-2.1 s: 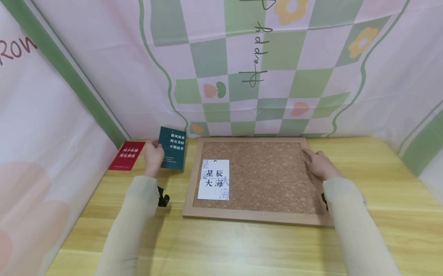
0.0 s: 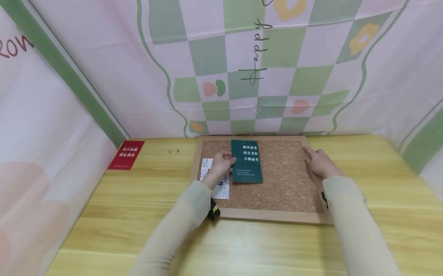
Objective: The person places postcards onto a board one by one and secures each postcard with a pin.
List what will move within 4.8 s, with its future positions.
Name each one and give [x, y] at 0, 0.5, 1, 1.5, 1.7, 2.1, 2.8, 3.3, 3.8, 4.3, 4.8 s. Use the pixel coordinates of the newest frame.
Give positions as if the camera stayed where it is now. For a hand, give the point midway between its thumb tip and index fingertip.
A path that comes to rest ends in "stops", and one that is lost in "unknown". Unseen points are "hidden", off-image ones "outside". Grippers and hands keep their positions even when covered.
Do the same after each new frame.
dark green postcard: [246, 162] [250, 163] [250, 165] [251, 169] stops
left hand: [243, 155] [247, 158] [247, 160] [248, 163] [248, 164] [247, 164] [247, 164] [247, 166] stops

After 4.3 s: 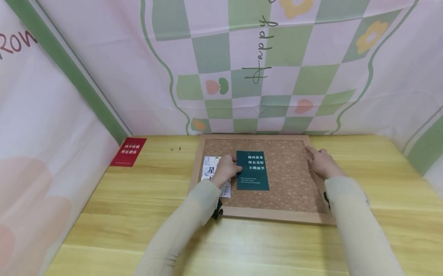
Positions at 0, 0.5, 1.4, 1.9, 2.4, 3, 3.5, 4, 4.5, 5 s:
left hand: [248, 164] [250, 167] [249, 165] [247, 160] [233, 147] [199, 136] [180, 139] [185, 144] [186, 149] [188, 150]
right hand: [316, 152] [316, 152] [316, 152] [311, 151] [279, 154] [264, 167] stops

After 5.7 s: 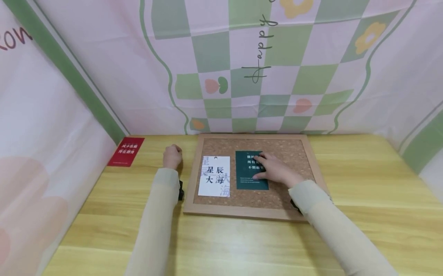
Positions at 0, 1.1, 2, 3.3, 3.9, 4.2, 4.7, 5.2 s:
left hand: [190, 152] [219, 139] [251, 146] [257, 150] stops

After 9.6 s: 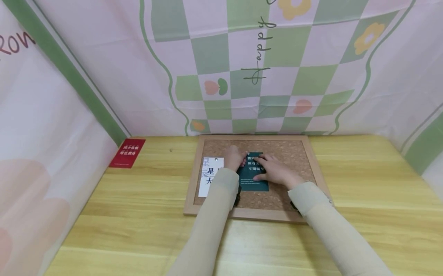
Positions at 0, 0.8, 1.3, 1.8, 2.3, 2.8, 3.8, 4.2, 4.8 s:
left hand: [257, 156] [256, 156] [256, 156] [256, 156] [256, 156] [256, 156] [256, 155] [256, 154] [241, 144]

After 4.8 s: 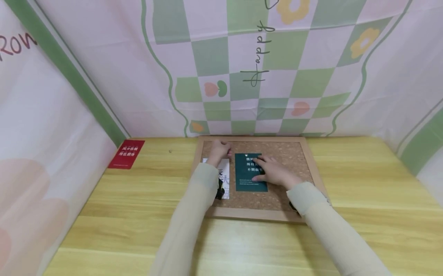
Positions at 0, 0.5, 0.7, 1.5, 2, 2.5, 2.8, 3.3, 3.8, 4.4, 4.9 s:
left hand: [240, 145] [208, 138] [194, 139] [150, 152] [143, 160] [139, 160] [137, 160] [134, 162] [131, 164] [131, 167] [133, 169]

